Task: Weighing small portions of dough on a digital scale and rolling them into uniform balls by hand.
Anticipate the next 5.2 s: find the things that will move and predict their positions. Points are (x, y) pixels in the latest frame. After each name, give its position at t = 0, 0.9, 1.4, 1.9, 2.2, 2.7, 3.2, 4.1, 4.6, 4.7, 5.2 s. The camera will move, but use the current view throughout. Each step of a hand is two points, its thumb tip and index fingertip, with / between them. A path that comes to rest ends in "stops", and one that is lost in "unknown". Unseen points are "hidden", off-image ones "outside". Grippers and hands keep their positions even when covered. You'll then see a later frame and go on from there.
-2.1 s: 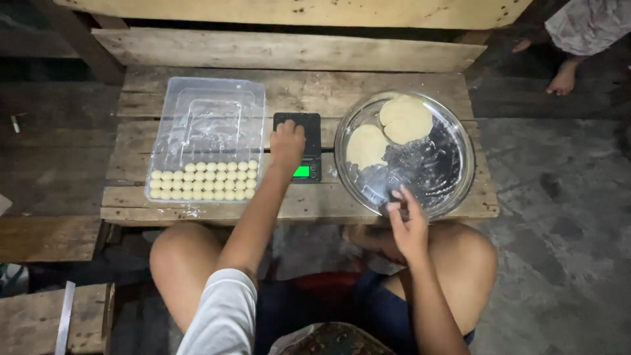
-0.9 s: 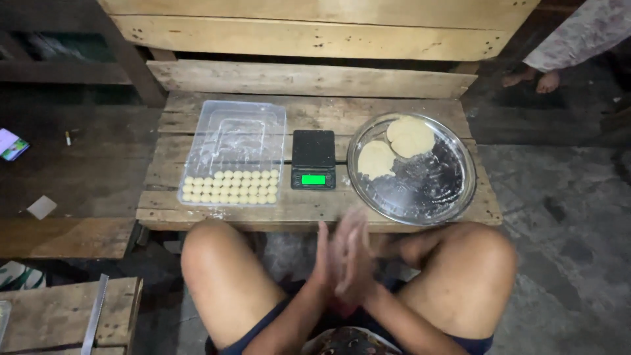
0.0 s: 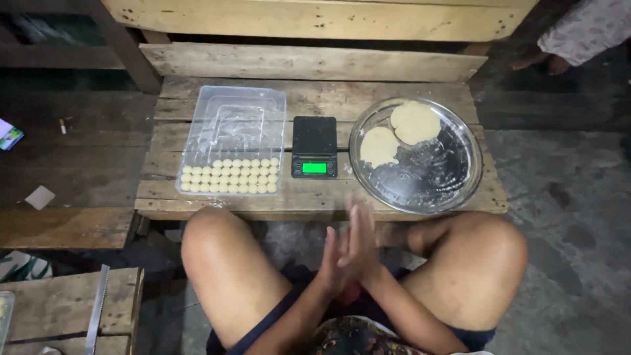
left hand: (330, 233)/(362, 219) (315, 212)/(340, 206) (320, 209)/(334, 199) (333, 238)/(340, 208) (333, 237)/(345, 220) (305, 243)/(326, 211) (350, 253)/(361, 240) (350, 247)/(362, 235) (346, 236)/(354, 212) (349, 229)/(358, 216) (340, 237)/(350, 217)
right hand: (337, 237)/(353, 210) (310, 267)/(319, 212) (322, 258)/(328, 217) (331, 234)/(341, 201) (335, 250)/(338, 215) (317, 253)/(334, 213) (342, 260)/(349, 219) (328, 291)/(340, 230) (348, 264)/(360, 217) (344, 247)/(361, 207) (328, 294)/(325, 242)

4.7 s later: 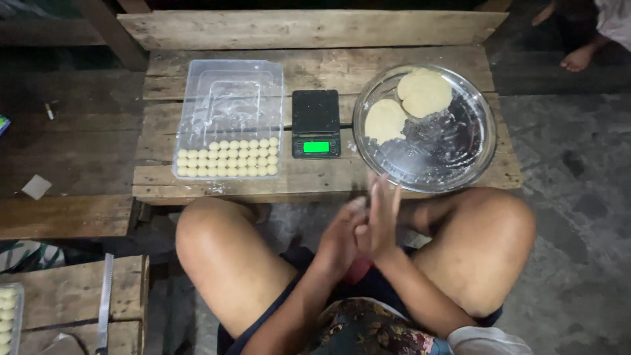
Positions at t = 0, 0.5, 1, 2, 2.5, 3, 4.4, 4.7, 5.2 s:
small dough ball: hidden hidden hidden (304, 199) (181, 134) (195, 139) hidden hidden (201, 151)
left hand: (354, 214)/(363, 200) (344, 222)/(355, 201) (347, 250)/(342, 217) (298, 203)/(308, 184) (187, 139)/(177, 137) (197, 146)/(194, 144) (222, 150)/(203, 132) (236, 146)/(219, 125) (376, 190)/(383, 177)
right hand: (349, 233)/(366, 191) (333, 283)/(328, 232) (343, 251)/(346, 202) (563, 216)/(584, 178) (527, 213)/(553, 194) (541, 183)/(532, 167) (522, 176)/(534, 157) (434, 163)/(448, 143) (387, 133)/(384, 122)

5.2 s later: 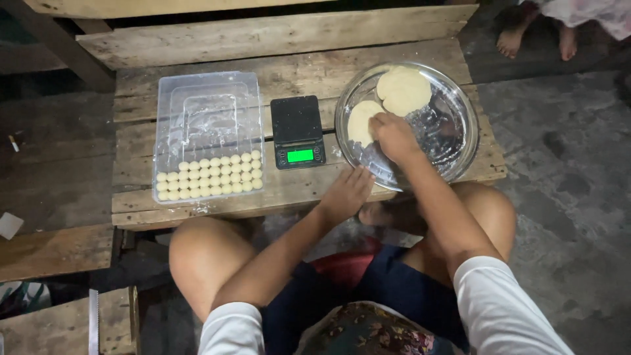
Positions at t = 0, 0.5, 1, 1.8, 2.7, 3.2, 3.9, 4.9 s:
left hand: (369, 190)/(375, 176) (371, 172)/(368, 171) (370, 172)/(372, 163) (346, 224)/(351, 209) (348, 229)/(365, 205) (350, 229)/(366, 215) (353, 230)/(367, 217) (360, 220)/(364, 209)
right hand: (374, 131)/(370, 120) (376, 143)/(375, 117) (382, 157)/(377, 154) (306, 121)/(299, 104) (328, 114)/(334, 105) (379, 142)/(379, 133) (377, 144)/(379, 140) (293, 144)/(297, 116)

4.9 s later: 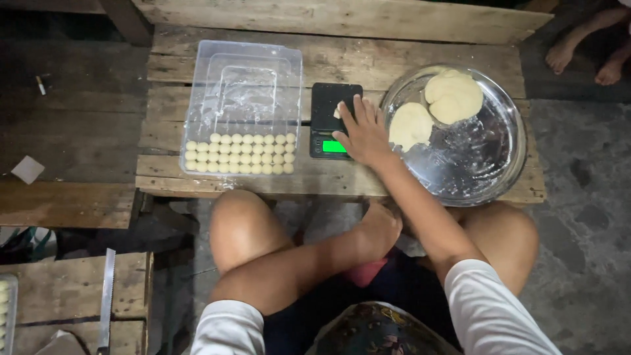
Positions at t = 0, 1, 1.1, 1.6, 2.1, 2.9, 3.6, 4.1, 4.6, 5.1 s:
small scrap of dough: hidden hidden hidden hidden hidden hidden (418, 122) (400, 112) (412, 138) (397, 153)
left hand: (391, 223)/(395, 212) (381, 232)/(382, 221) (379, 232)/(381, 220) (386, 225)/(390, 214) (386, 223)/(392, 212) (385, 235)/(390, 222) (382, 240)/(392, 225) (385, 223)/(397, 215) (407, 152)/(402, 133) (365, 143)/(358, 148)
right hand: (336, 133)/(343, 105) (341, 114)/(342, 113) (345, 115)/(349, 93) (364, 105)/(361, 97) (425, 157)/(430, 145) (425, 146)/(426, 143) (419, 131)/(416, 121) (401, 119)/(403, 110) (460, 146)/(414, 136) (419, 142)/(390, 149)

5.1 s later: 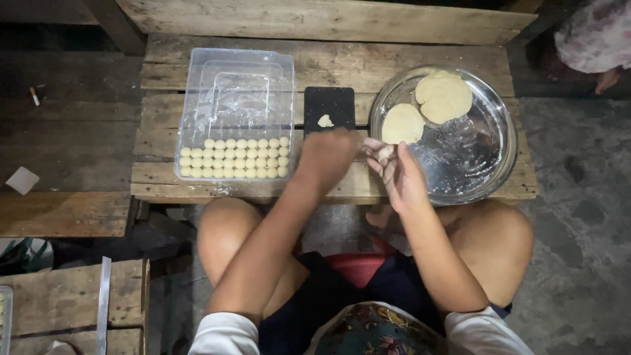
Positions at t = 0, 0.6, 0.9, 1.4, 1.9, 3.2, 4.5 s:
left hand: (354, 144)/(347, 149) (311, 116)/(302, 125) (314, 118)/(306, 126) (358, 139)/(355, 152) (402, 182)/(402, 171) (391, 212)/(394, 209) (391, 216)/(393, 215)
right hand: (407, 142)/(378, 150) (324, 132)/(326, 121) (324, 120)/(325, 112) (360, 153)/(364, 134) (424, 166)/(422, 168) (419, 144)/(421, 142) (436, 134)/(438, 132)

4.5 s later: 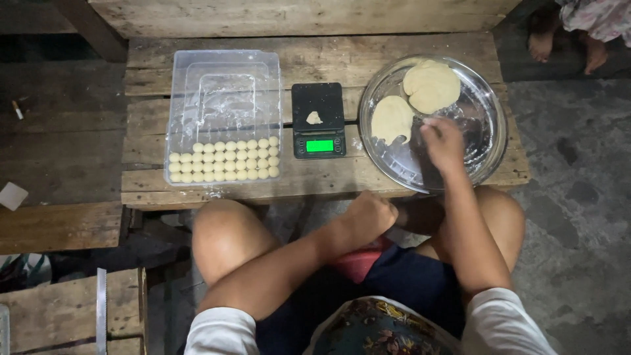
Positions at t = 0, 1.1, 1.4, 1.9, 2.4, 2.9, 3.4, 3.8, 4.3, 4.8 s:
irregular lump of dough: (314, 118) (314, 118) (314, 118) (314, 118) (314, 118) (312, 116) (365, 100) (371, 214) hidden hidden
tiny pinch of dough: (427, 121) (385, 119) (330, 118) (326, 121) (325, 121) hidden hidden hidden hidden hidden
left hand: (385, 210)/(386, 208) (374, 223)/(370, 230) (372, 223)/(372, 236) (374, 219)/(377, 218) (367, 217)/(375, 214) (368, 223)/(372, 220) (379, 204)/(369, 206) (371, 185)/(379, 185) (331, 216)/(368, 190) (315, 213)/(340, 189)
right hand: (424, 125)/(427, 122) (392, 122)/(387, 125) (333, 115)/(335, 119) (327, 116)/(329, 106) (348, 99)/(345, 98) (309, 121)/(327, 115) (363, 108)/(370, 93) (376, 218)/(384, 194) (357, 274)/(356, 199) (335, 245)/(341, 204)

